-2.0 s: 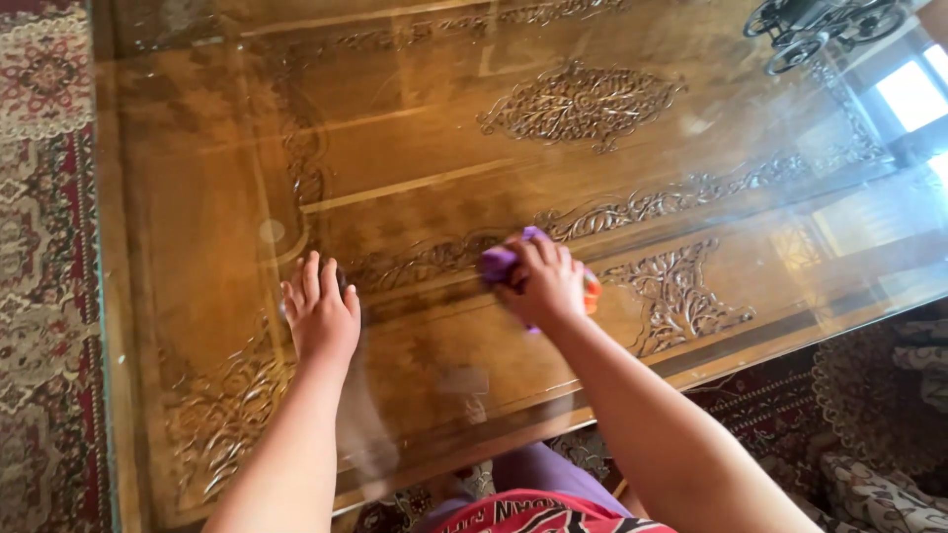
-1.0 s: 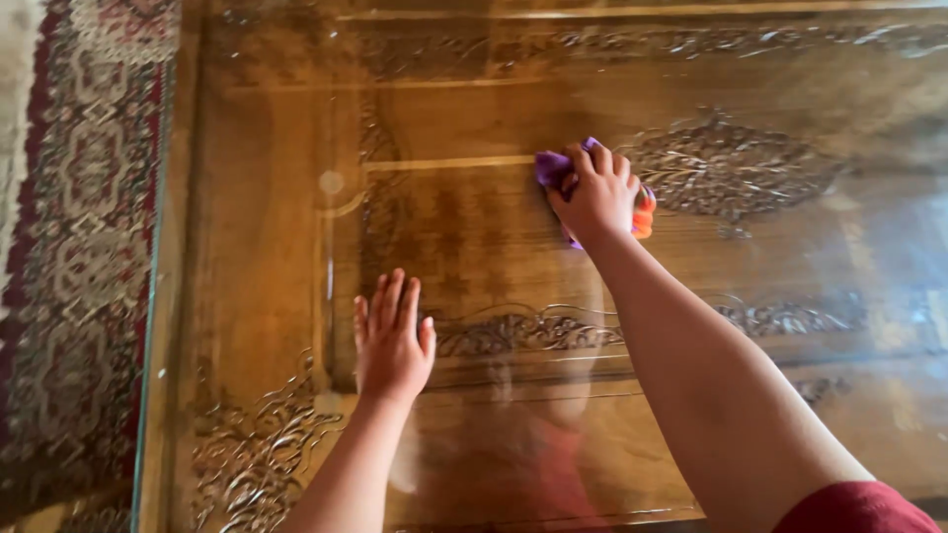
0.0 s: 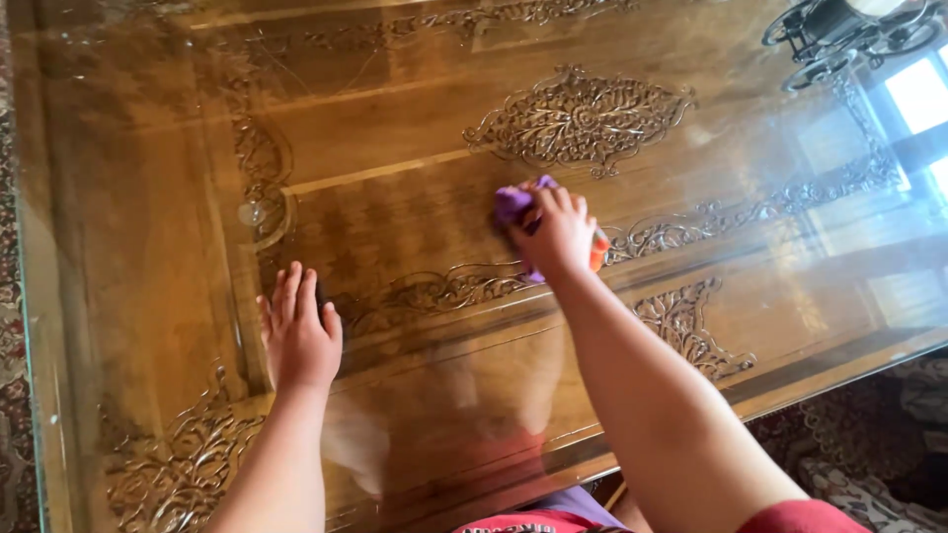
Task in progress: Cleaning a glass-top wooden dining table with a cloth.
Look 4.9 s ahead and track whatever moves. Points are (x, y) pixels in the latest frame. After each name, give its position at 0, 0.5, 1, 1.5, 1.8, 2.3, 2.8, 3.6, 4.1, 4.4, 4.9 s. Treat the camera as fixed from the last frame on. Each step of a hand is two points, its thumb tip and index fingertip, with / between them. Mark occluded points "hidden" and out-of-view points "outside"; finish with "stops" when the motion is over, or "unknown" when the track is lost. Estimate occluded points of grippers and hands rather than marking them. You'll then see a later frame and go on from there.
purple and orange cloth: (547, 227) (499, 144) (377, 202) (450, 267) (527, 216) (432, 169) (417, 280) (474, 178) (391, 221) (409, 282) (521, 215)
right hand: (513, 232)/(534, 189) (465, 146)/(477, 108) (345, 224)/(341, 183) (425, 291)/(417, 242) (493, 225)/(502, 182) (402, 180)/(402, 138) (389, 306)/(376, 262) (439, 190)/(449, 144) (364, 247)/(347, 202) (385, 310)/(367, 265) (483, 225)/(492, 180)

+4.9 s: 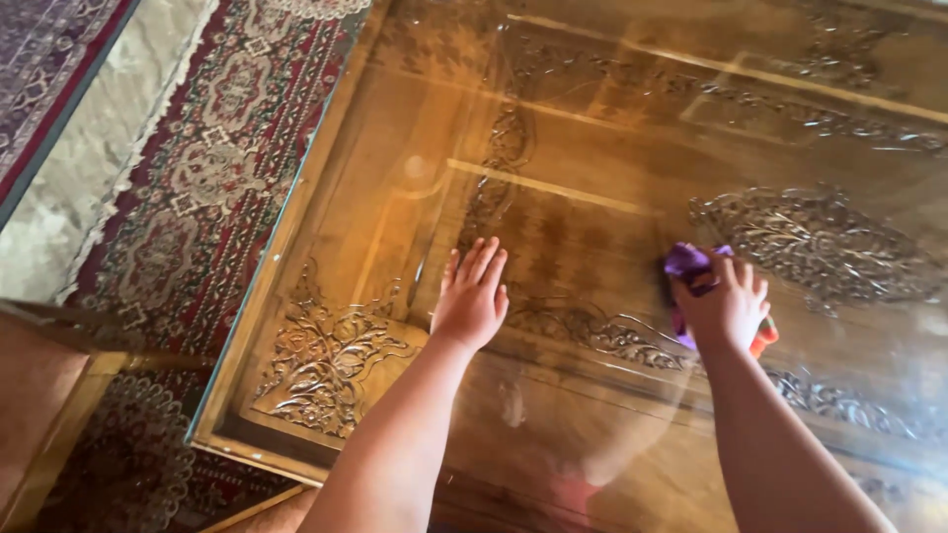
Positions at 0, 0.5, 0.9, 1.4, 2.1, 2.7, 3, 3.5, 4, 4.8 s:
purple and orange cloth: (715, 296) (621, 210) (581, 298) (557, 357) (371, 442) (560, 525) (454, 509) (270, 466) (428, 530) (289, 459)
left hand: (501, 288)/(501, 252) (500, 281)/(495, 246) (501, 296)/(494, 251) (306, 374)/(300, 346) (272, 400)/(242, 364) (370, 389)/(360, 350) (308, 381)/(289, 343) (177, 409)/(159, 385) (195, 374)/(194, 378) (191, 379)/(187, 386)
right hand: (670, 286)/(704, 251) (585, 210)/(609, 171) (544, 310)/(557, 263) (521, 351)/(547, 309) (348, 476)/(333, 425) outside/(532, 481) outside/(407, 491) (251, 504)/(217, 468) outside/(379, 527) (276, 501)/(239, 471)

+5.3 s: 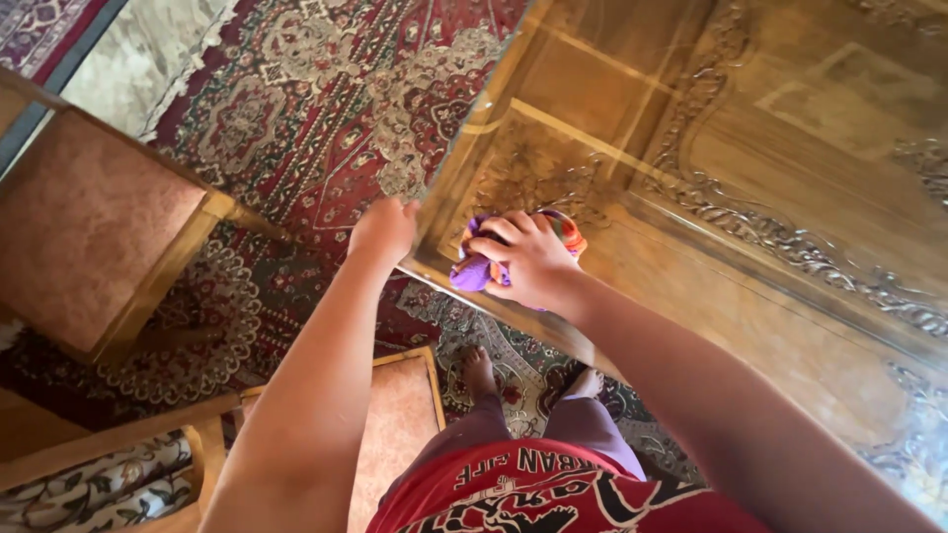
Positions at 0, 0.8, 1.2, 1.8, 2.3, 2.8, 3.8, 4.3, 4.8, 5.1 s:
purple and orange cloth: (514, 252) (527, 212) (522, 152) (509, 147) (528, 224) (514, 148) (578, 198) (640, 148) (524, 98) (494, 157)
left hand: (416, 201)/(403, 213) (447, 176)/(429, 179) (438, 171)/(427, 174) (433, 170)/(425, 176) (448, 174)/(428, 171) (434, 171)/(422, 173) (446, 173)/(426, 171) (444, 172)/(422, 164) (444, 171)/(426, 177) (444, 175)/(427, 175)
right hand: (485, 288)/(469, 247) (494, 236)/(488, 193) (489, 170)/(490, 122) (479, 161)/(483, 117) (494, 256)/(489, 209) (481, 168)/(486, 122) (539, 213)/(550, 169) (602, 145)/(632, 106) (495, 96)/(501, 78) (467, 164)/(467, 141)

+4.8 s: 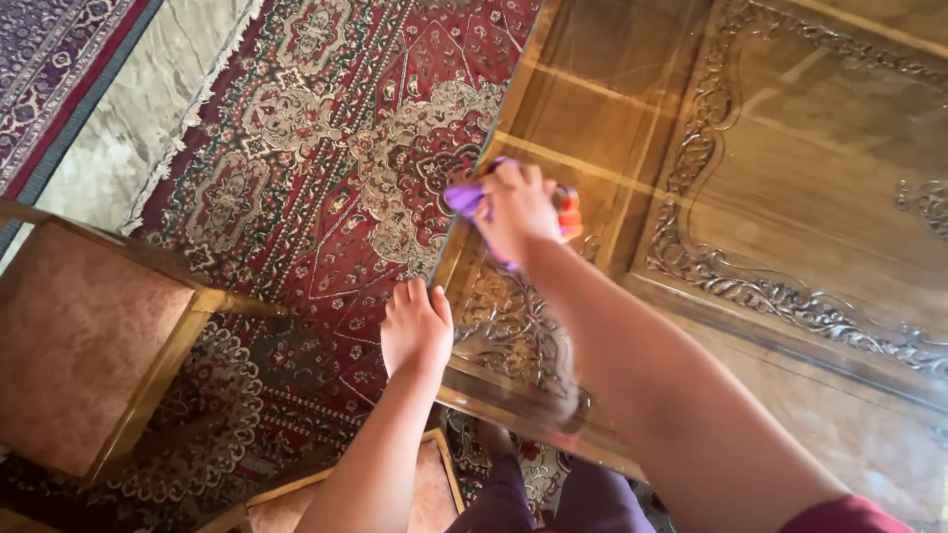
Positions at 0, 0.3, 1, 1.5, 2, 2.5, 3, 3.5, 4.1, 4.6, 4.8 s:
purple and orange cloth: (511, 207) (487, 277) (678, 301) (681, 195) (586, 138) (610, 233) (729, 225) (653, 128) (567, 206) (744, 248) (781, 231)
left hand: (436, 289)/(418, 294) (436, 292)/(418, 292) (477, 254)/(440, 234) (502, 210)/(461, 184) stops
right hand: (481, 210)/(485, 188) (459, 288)/(457, 265) (636, 302)/(657, 264) (640, 195)/(667, 156) (551, 149)/(565, 107) (575, 242)/(580, 206) (688, 219)/(719, 180) (614, 129)/(638, 89) (538, 223)/(539, 182) (706, 243)/(743, 204) (742, 216)/(786, 185)

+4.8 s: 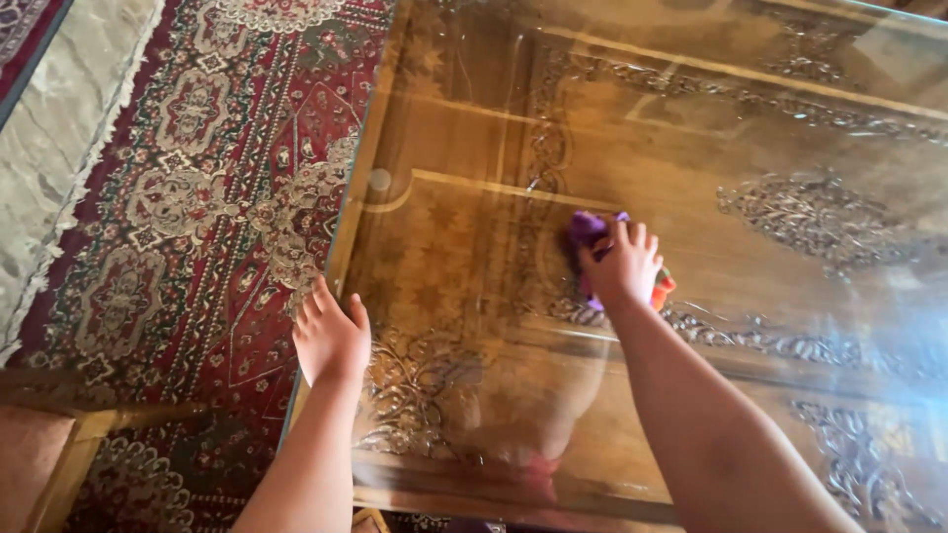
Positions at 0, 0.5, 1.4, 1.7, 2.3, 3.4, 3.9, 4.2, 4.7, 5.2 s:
purple and orange cloth: (616, 262) (539, 178) (455, 294) (596, 308) (574, 261) (491, 279) (497, 278) (496, 273) (496, 260) (492, 267)
right hand: (582, 253)/(611, 219) (506, 174)/(524, 137) (422, 311)/(421, 266) (561, 302)/(585, 268) (539, 252)/(570, 215) (455, 280)/(477, 239) (459, 280)/(481, 239) (460, 276)/(481, 236) (458, 262)/(478, 223) (457, 265)/(481, 227)

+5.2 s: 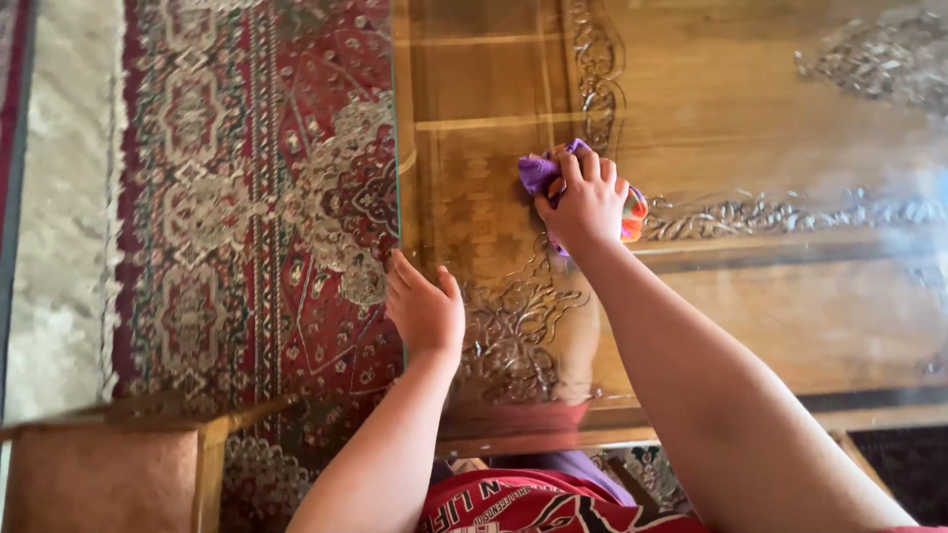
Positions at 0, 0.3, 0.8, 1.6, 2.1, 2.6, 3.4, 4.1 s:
purple and orange cloth: (579, 194) (566, 257) (496, 335) (498, 327) (487, 305) (401, 154) (404, 81) (411, 188)
left hand: (439, 268)/(391, 251) (421, 284)/(379, 243) (335, 316)/(326, 287) (290, 332)/(283, 303) (298, 313)/(293, 286) (312, 212)/(310, 196) (326, 69)/(321, 83) (308, 55)/(316, 47)
right hand: (540, 201)/(558, 154) (524, 247)/(555, 206) (459, 314)/(499, 288) (467, 306)/(504, 280) (461, 276)/(501, 265) (368, 143)/(392, 111) (385, 67)/(415, 27) (414, 152)/(449, 166)

